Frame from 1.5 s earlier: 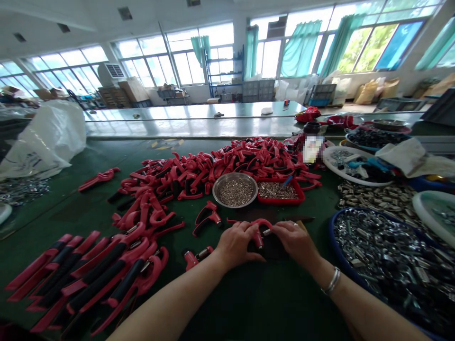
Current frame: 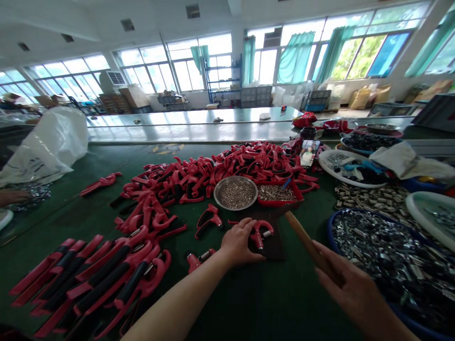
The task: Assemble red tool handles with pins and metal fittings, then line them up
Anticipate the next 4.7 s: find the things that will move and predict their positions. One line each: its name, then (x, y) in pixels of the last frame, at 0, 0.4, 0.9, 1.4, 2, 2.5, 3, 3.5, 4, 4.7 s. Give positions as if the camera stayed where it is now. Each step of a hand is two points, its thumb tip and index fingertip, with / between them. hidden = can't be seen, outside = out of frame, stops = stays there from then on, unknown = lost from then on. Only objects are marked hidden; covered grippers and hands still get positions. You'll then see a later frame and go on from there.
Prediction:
wooden-handled hammer: (313, 249) (313, 276) stops
blue-handled awl: (287, 185) (287, 185) (287, 185) (288, 182) (298, 181) (284, 218) (281, 217) (270, 217) (295, 183) (287, 182)
left hand: (265, 260)/(257, 223) (263, 256)/(259, 228) (263, 209)/(258, 230) (259, 221)/(249, 213) (258, 220)/(251, 214) (257, 220)/(251, 214) (257, 221)/(251, 214) (258, 221)/(252, 214) (255, 217)/(251, 212) (236, 201)/(234, 201)
right hand: (319, 268)/(313, 244) (301, 251)/(290, 237) (274, 224)/(272, 227) (282, 188)/(287, 189) (287, 186)/(290, 185) (273, 219)/(278, 217) (271, 220)/(273, 219) (263, 223)/(267, 221) (291, 188)/(292, 188) (237, 196)/(239, 193)

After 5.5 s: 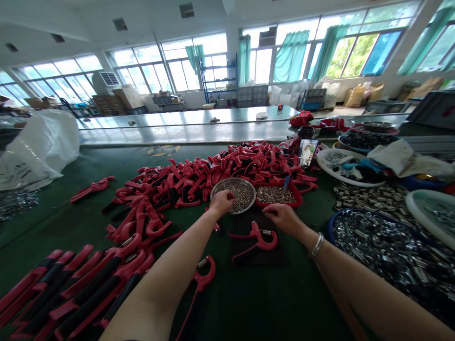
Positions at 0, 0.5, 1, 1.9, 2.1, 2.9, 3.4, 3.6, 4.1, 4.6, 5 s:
left hand: (235, 200)/(234, 198) (254, 225)/(254, 225) (253, 225)/(254, 224) (252, 224)/(253, 224) (252, 224)/(253, 224) (252, 223)/(253, 223) (258, 223)/(258, 224) (273, 225)/(270, 230) (271, 223)/(263, 225) (286, 231)/(280, 235) (273, 219)/(269, 222)
right hand: (265, 212)/(261, 212) (275, 229)/(272, 227) (277, 231)/(272, 228) (274, 226)/(271, 230) (276, 227)/(272, 228) (277, 234)/(269, 233) (277, 234)/(273, 230) (290, 223)/(287, 218) (268, 229)/(267, 228) (283, 238)/(282, 238) (343, 228)/(342, 231)

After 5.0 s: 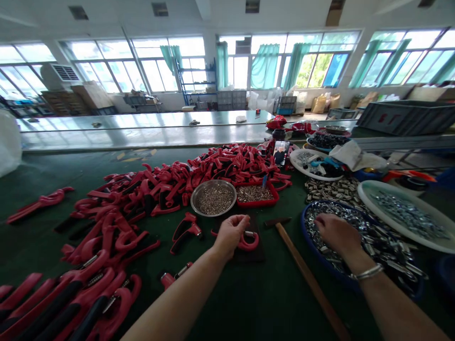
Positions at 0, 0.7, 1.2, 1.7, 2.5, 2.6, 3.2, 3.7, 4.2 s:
red and black hand gripper: (244, 241) (234, 242) stops
left hand: (252, 218)/(249, 221) (221, 212)/(221, 214) (224, 214)/(225, 217) (239, 222)/(235, 221) (236, 218)/(233, 221) (236, 216)/(233, 220) (221, 213)/(223, 208) (236, 241)/(239, 236) (233, 241)/(239, 237)
right hand: (312, 220)/(312, 222) (244, 232)/(242, 234) (245, 234)/(236, 230) (239, 231)/(237, 227) (234, 222)/(235, 222) (235, 219)/(236, 219) (244, 236)/(240, 238) (243, 235)/(242, 234) (242, 235)/(241, 234)

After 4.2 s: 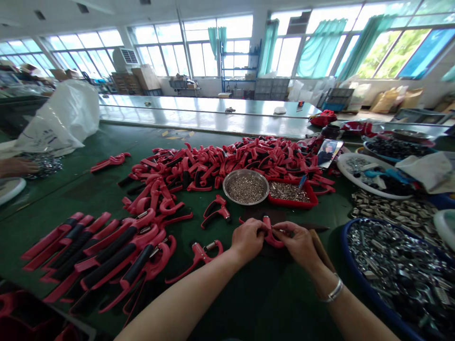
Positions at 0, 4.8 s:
red and black hand gripper: (269, 235) (199, 242)
left hand: (262, 232)/(269, 230) (213, 227)/(206, 218)

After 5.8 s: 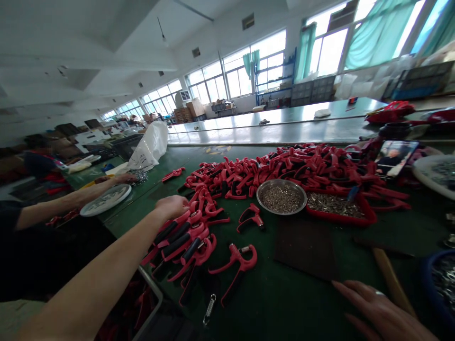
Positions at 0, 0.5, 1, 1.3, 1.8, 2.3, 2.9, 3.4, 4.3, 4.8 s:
red and black hand gripper: (238, 262) (238, 262) (239, 259) (244, 252) (257, 240) stops
red and black gripper handle: (251, 217) (249, 206) (246, 210) (246, 210) (246, 210) (246, 210) (246, 210) (252, 205) (300, 267) (305, 264)
metal spring: (209, 310) (209, 310) (209, 310) (212, 300) (234, 262) (256, 248) (259, 240) (292, 229) (309, 249) (313, 244)
left hand: (197, 212)/(193, 209) (251, 217)/(249, 208) (242, 221)/(238, 220) (214, 319)/(213, 305) (236, 259)/(236, 255) (211, 237)/(214, 234) (223, 222)/(224, 221) (254, 212)/(255, 210) (309, 285)/(307, 274) (316, 282)/(310, 272)
right hand: (349, 313)/(334, 283) (352, 316)/(336, 290) (260, 273)/(248, 258) (257, 255)/(255, 250) (236, 265)/(232, 263) (249, 252)/(251, 252) (266, 250)/(258, 250) (284, 231)/(280, 226) (303, 252)/(307, 248) (308, 237)/(313, 240)

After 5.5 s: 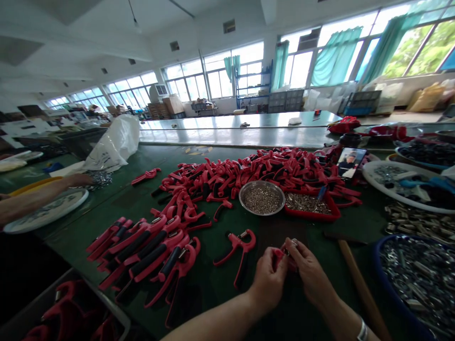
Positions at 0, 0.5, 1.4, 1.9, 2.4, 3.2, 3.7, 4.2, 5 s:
red and black gripper handle: (283, 259) (288, 254) (295, 259) (295, 259) (295, 259) (293, 282) (294, 282) (303, 254) (285, 238)
red hooked gripper handle: hidden (212, 209) (254, 215) (271, 231) (276, 232) (278, 271) (288, 269) (295, 235) (290, 229)
metal spring: (292, 243) (298, 234) (296, 230) (302, 236) (304, 240) (292, 258) (292, 275) (303, 255) (293, 236)
left hand: (289, 258)/(287, 259) (222, 209)/(220, 206) (266, 202)/(262, 202) (282, 223)/(281, 228) (280, 221)/(284, 228) (285, 241)/(286, 258) (290, 256)/(290, 275) (317, 275)/(287, 227) (293, 262)/(288, 220)
right hand: (286, 240)/(285, 245) (289, 230)/(291, 240) (287, 230)/(289, 239) (293, 235)/(297, 247) (294, 240)/(297, 249) (285, 262)/(279, 267) (288, 280)/(280, 271) (297, 235)/(289, 233) (302, 200)/(303, 201)

